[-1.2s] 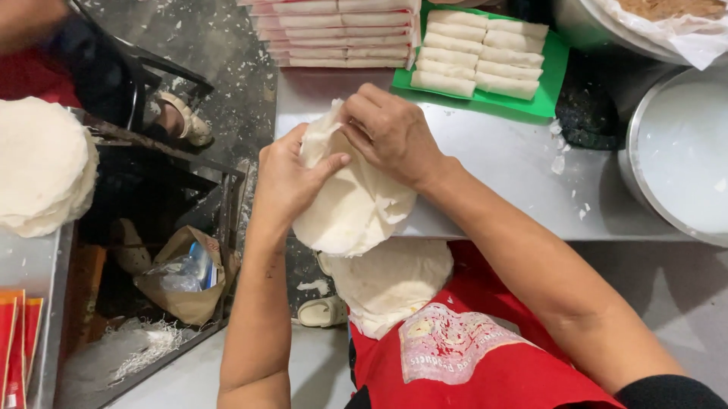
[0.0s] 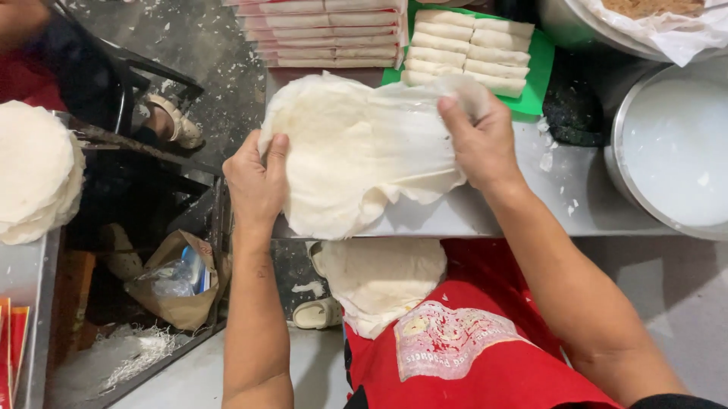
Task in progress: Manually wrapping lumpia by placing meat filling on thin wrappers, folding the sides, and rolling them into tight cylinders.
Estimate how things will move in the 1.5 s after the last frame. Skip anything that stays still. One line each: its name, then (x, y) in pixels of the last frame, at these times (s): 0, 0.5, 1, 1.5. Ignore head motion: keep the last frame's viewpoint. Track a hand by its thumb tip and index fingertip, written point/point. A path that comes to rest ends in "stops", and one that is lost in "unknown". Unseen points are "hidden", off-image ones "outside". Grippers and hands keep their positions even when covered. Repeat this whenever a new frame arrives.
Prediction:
single thin lumpia wrapper: (425, 139) (443, 152) (434, 166) (473, 218)
left hand: (278, 134)/(281, 150) (282, 149)/(272, 122) (369, 162)/(374, 129) (413, 186)/(418, 139)
right hand: (448, 98)/(450, 103) (492, 138)/(495, 123) (394, 141)/(394, 138) (479, 190)/(472, 185)

